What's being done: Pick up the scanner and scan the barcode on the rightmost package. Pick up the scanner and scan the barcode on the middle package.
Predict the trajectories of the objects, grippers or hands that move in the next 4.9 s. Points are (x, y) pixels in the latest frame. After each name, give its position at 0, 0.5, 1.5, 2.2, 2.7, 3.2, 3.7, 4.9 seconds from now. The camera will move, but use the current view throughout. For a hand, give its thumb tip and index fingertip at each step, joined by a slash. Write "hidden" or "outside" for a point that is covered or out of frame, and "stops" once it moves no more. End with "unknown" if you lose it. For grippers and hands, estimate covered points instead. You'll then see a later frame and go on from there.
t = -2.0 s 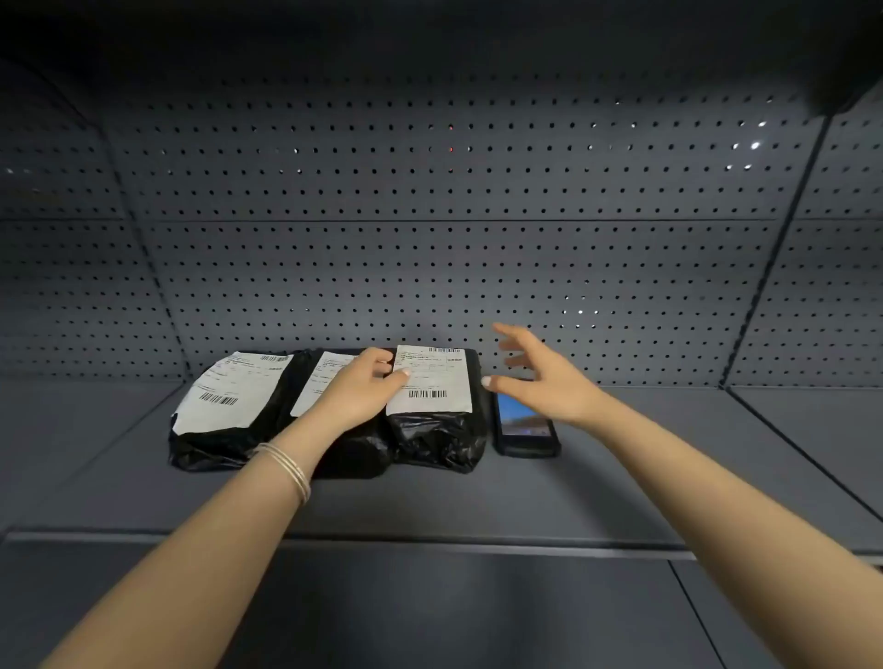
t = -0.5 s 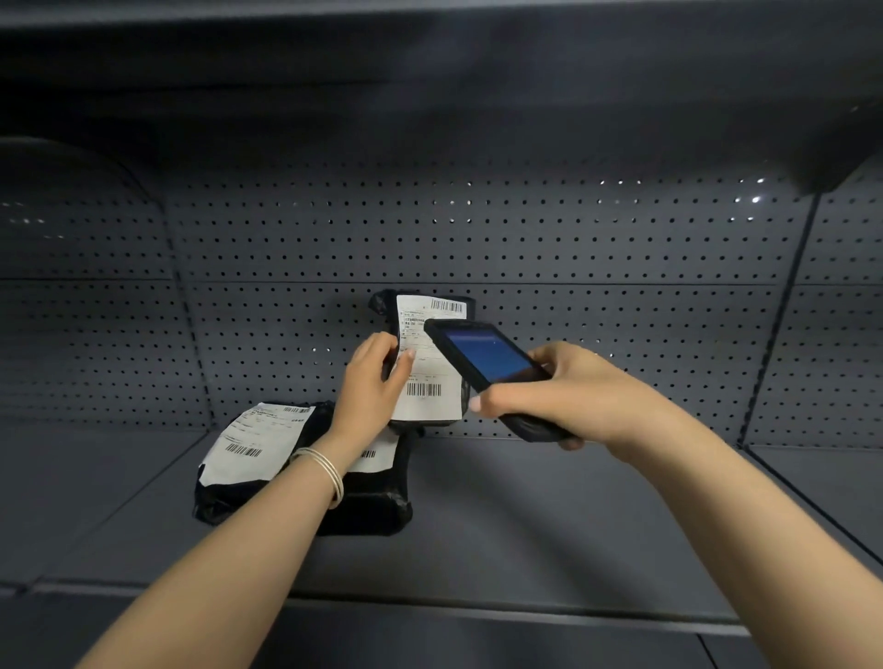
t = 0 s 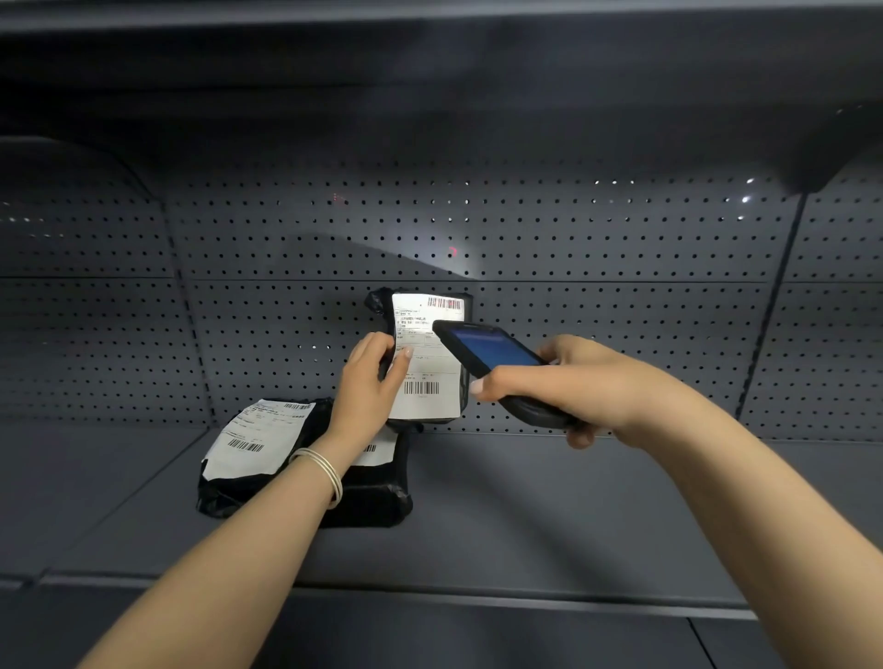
black handheld scanner: (504, 372) (505, 373) (512, 378) (514, 379) (525, 398) (496, 394) (464, 395) (359, 376)
small crinkled black package with label: (424, 356) (425, 357) (425, 365) (457, 423) (460, 459) (456, 468) stops
boxy black package with label: (370, 475) (370, 475) (370, 475) (370, 475) (370, 475) (370, 475) (344, 455) (299, 371)
left hand: (407, 348)/(396, 365) (407, 351)/(396, 366) (406, 357)/(394, 375) (433, 383)/(422, 397) (441, 417)/(414, 415) (346, 417)/(320, 414) (344, 415)/(318, 429) (304, 359)/(281, 389)
right hand: (474, 394)/(521, 396) (475, 397)/(520, 400) (481, 400)/(518, 400) (489, 414)/(531, 369) (500, 433)/(545, 395) (476, 428)/(516, 389) (439, 426)/(490, 386) (336, 398)/(396, 399)

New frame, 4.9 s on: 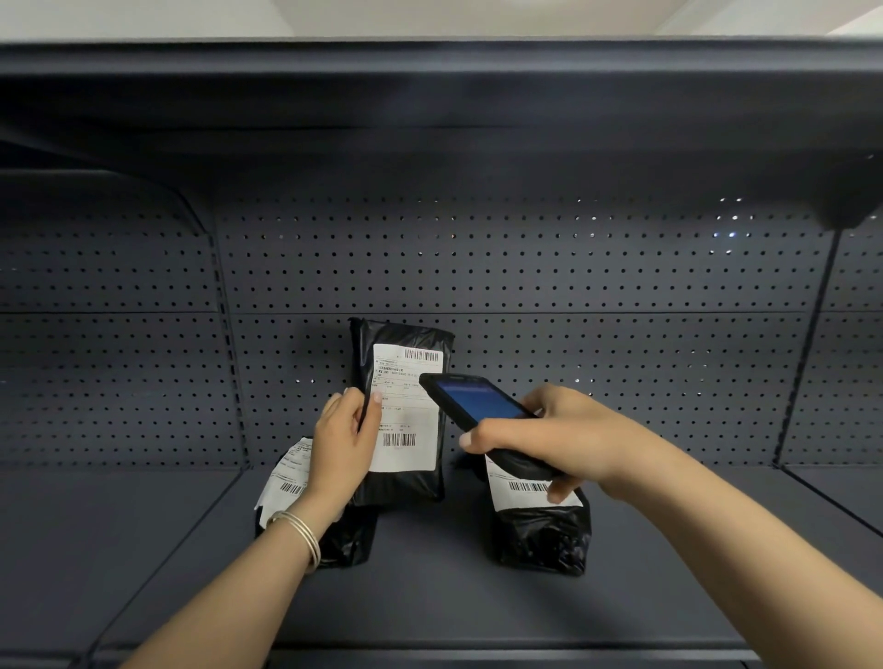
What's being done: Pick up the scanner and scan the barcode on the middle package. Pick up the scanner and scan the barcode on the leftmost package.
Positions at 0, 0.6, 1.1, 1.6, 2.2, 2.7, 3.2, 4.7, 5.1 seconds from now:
black handheld scanner: (490, 419) (500, 416) (511, 426) (512, 421) (456, 436) (400, 435) (361, 429) stops
boxy black package with label: (403, 412) (425, 435) (442, 492) (447, 512) stops
soft black package with large label: (301, 499) (301, 499) (301, 499) (301, 499) (321, 504) (324, 502) (309, 428) (299, 418) (300, 420)
left hand: (374, 396)/(358, 429) (394, 398)/(373, 426) (414, 444)/(396, 462) (391, 436)/(387, 436) (302, 462)/(279, 453) (317, 473)/(319, 474) (303, 413)/(309, 407) (292, 414)/(298, 404) (294, 414)/(300, 405)
right hand: (465, 443)/(499, 439) (477, 442)/(499, 438) (489, 455)/(513, 443) (484, 446)/(517, 415) (433, 476)/(467, 421) (377, 472)/(422, 421) (328, 462)/(384, 419) (330, 441)/(371, 439) (326, 443)/(375, 439)

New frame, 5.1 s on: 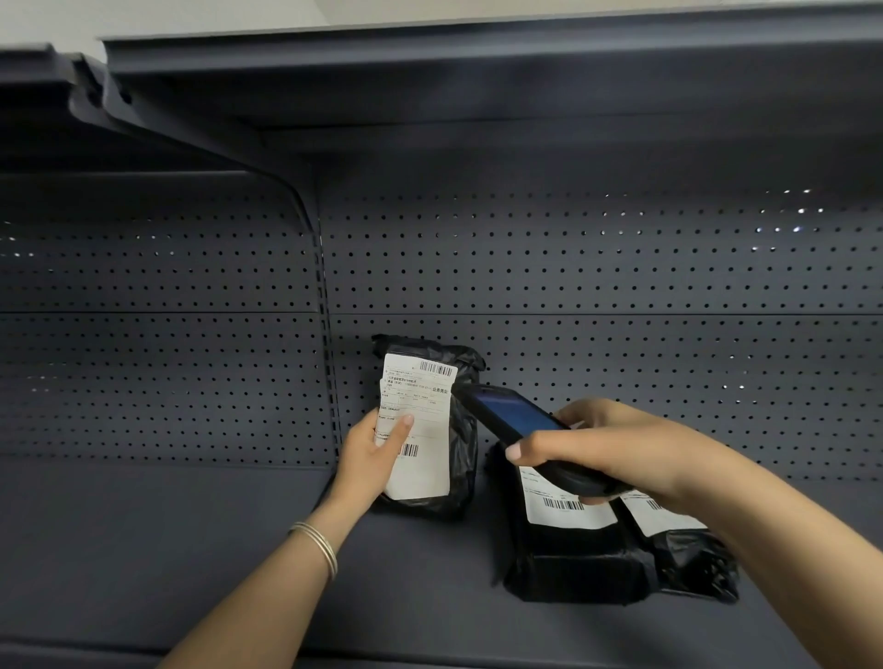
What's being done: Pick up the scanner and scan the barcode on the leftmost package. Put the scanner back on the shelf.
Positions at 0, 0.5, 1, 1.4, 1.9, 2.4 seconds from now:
black handheld scanner: (531, 435) (555, 418) (556, 427) (582, 422) (722, 436) (772, 480)
soft black package with large label: (422, 425) (450, 497) (453, 513) stops
left hand: (410, 418)/(414, 408) (434, 455)/(438, 453) (440, 471)/(424, 476) (445, 420)/(436, 407) (575, 420)/(561, 404) (621, 436)/(608, 422)
right hand: (512, 457)/(532, 450) (532, 441)/(551, 429) (532, 452)/(564, 433) (553, 442)/(581, 429) (710, 464)/(724, 451) (758, 503)/(772, 493)

